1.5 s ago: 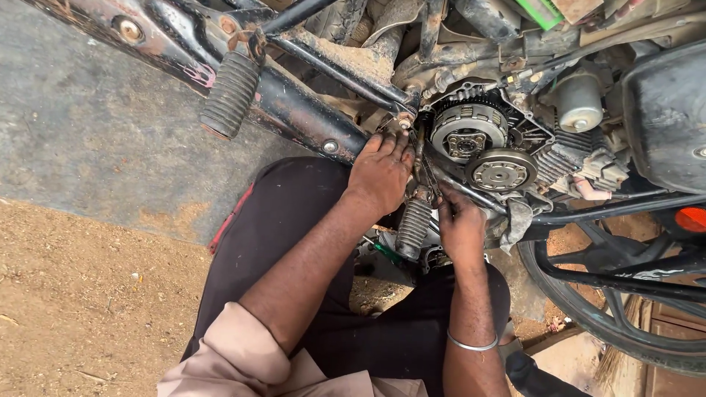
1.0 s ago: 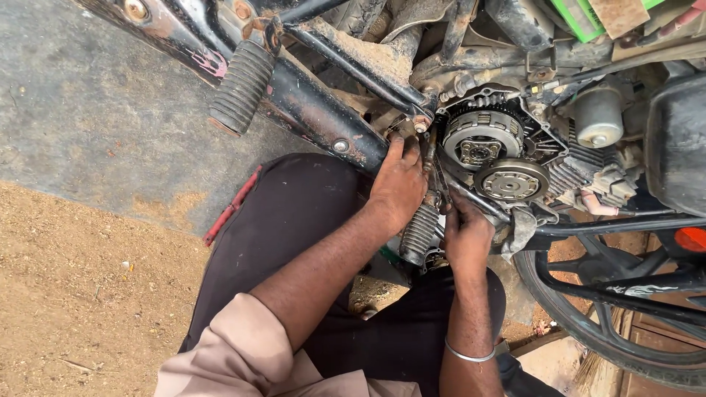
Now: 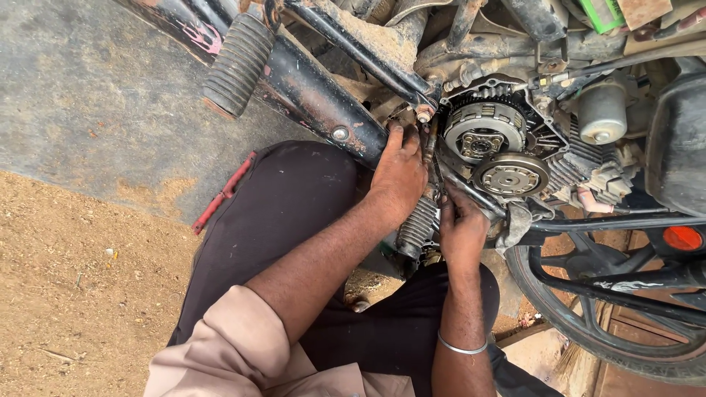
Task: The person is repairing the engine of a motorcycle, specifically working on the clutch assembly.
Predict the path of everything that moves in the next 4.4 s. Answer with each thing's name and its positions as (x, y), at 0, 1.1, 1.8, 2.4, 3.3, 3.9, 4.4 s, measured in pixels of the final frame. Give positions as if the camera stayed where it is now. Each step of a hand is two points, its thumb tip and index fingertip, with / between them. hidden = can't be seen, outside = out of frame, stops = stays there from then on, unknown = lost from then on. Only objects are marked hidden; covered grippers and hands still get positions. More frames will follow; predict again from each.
hacksaw blade: (438, 182) (438, 182) (438, 181) (436, 182) (452, 214) (505, 198) (532, 167)
left hand: (391, 204)/(415, 166) (393, 203)/(416, 166) (386, 207)/(414, 167) (391, 203)/(414, 167) (409, 185)/(417, 158) (450, 172)/(455, 143) (485, 181)/(467, 118)
right hand: (444, 198)/(448, 183) (445, 196)/(449, 181) (445, 197)/(450, 181) (443, 197)/(448, 183) (464, 244)/(461, 220) (520, 178)/(525, 165) (512, 152)/(513, 142)

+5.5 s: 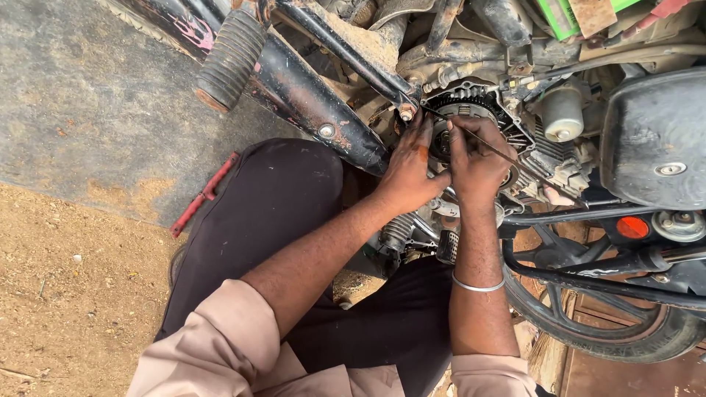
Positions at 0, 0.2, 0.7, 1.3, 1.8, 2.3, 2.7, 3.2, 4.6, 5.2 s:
hacksaw blade: (504, 157) (501, 154) (498, 153) (494, 149) (501, 149) (498, 147) (497, 145) (497, 129) (560, 247) outside
left hand: (447, 176)/(425, 112) (444, 175)/(422, 113) (444, 174)/(421, 113) (444, 175)/(420, 115) (445, 175)/(420, 114) (444, 177)/(421, 114) (444, 177)/(421, 114) (446, 177)/(421, 115) (407, 177)/(408, 156) (371, 239)/(363, 216)
right hand: (454, 124)/(459, 122) (449, 120)/(455, 120) (447, 122)/(453, 122) (445, 120)/(449, 118) (445, 117)/(448, 116) (442, 116)/(446, 117) (438, 117)/(438, 114) (436, 110)/(438, 109) (535, 222)/(545, 225) (557, 348)/(558, 352)

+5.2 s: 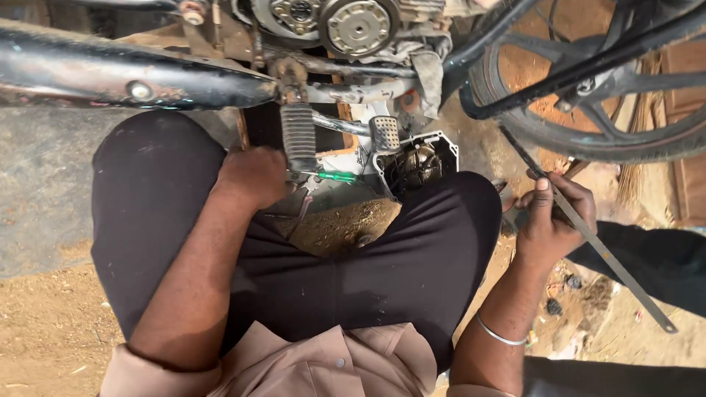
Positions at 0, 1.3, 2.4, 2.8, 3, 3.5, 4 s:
grey cleaning rag: (429, 79) (429, 79) (336, 123) (154, 13) outside outside outside
left hand: (290, 183)/(273, 166) (206, 208)/(188, 171) (283, 215)/(273, 163) (199, 54)/(150, 37) outside (229, 5)/outside (254, 4)/outside
right hand: (544, 182)/(549, 185) (501, 199)/(510, 187) (373, 120)/(387, 111) (438, 123)/(438, 101) (398, 145)/(395, 132) (386, 154)/(382, 142) (376, 187)/(370, 170)

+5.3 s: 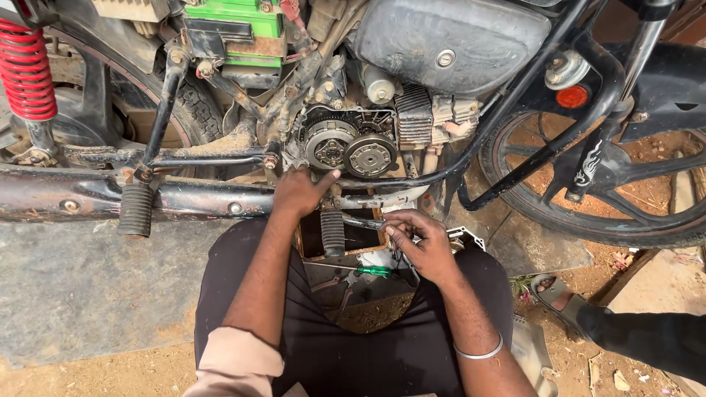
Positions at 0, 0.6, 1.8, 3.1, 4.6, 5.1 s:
grey cleaning rag: (293, 158) (295, 137) (297, 157) (311, 174) (345, 183) (342, 190)
left hand: (334, 170)/(300, 167) (332, 175)/(293, 147) (296, 161)/(300, 163) (314, 176)/(306, 169) (317, 167)/(322, 168) (304, 167)/(309, 171)
right hand: (391, 231)/(386, 217) (389, 235)/(385, 223) (371, 238)/(365, 228) (319, 214)/(326, 187) (345, 191)/(374, 179) (322, 214)/(330, 186)

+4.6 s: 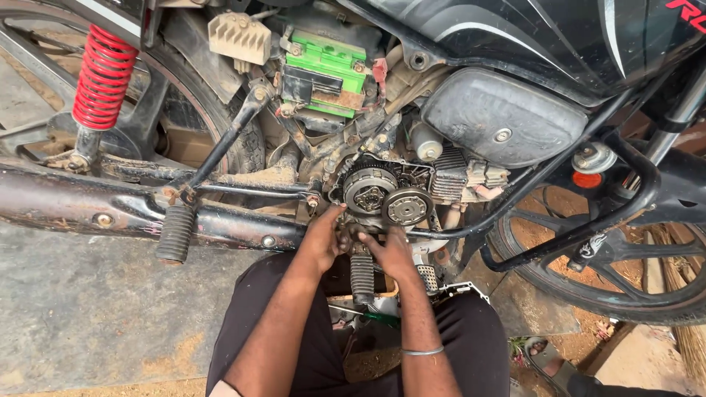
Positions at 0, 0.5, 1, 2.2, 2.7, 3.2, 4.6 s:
grey cleaning rag: (359, 224) (357, 232) (375, 233) (394, 246) (399, 240) (384, 247) (433, 186)
left hand: (341, 207)/(343, 207) (327, 205)/(329, 210) (340, 217)/(342, 217) (343, 220)/(346, 223) (345, 217)/(347, 221) (348, 219)/(341, 213) (335, 222)/(331, 211)
right hand: (362, 232)/(389, 223) (340, 254)/(347, 226) (368, 232)/(391, 230) (413, 242)/(427, 233) (425, 234)/(414, 227) (396, 231)/(401, 229) (430, 210)/(433, 206)

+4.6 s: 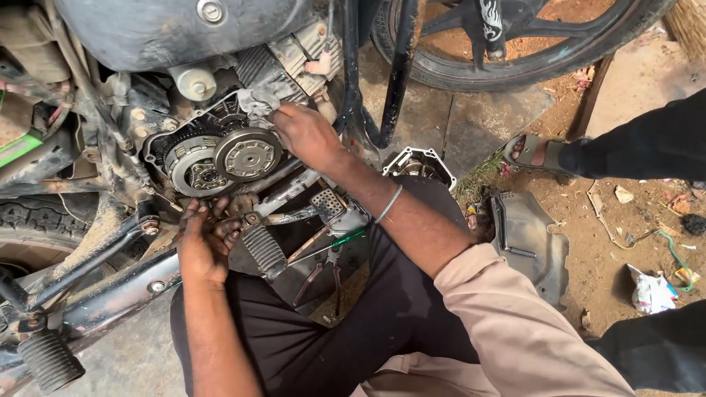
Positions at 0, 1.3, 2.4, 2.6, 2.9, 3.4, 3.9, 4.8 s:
grey cleaning rag: (259, 103) (314, 112) (221, 128) (165, 161) (157, 259) (296, 158) (282, 147) (307, 171)
left hand: (201, 211)/(198, 199) (291, 224)/(287, 215) (185, 153)/(213, 131) (147, 206)/(152, 189) (128, 274)/(144, 270) (236, 251)/(229, 243) (255, 257)/(256, 247) (250, 265)/(240, 246)
right hand: (279, 128)/(277, 122) (317, 131)/(310, 121) (308, 149)/(301, 143) (307, 140)/(299, 135) (285, 138)/(276, 136) (293, 154)/(297, 144) (284, 150)/(282, 136) (304, 137)/(308, 133)

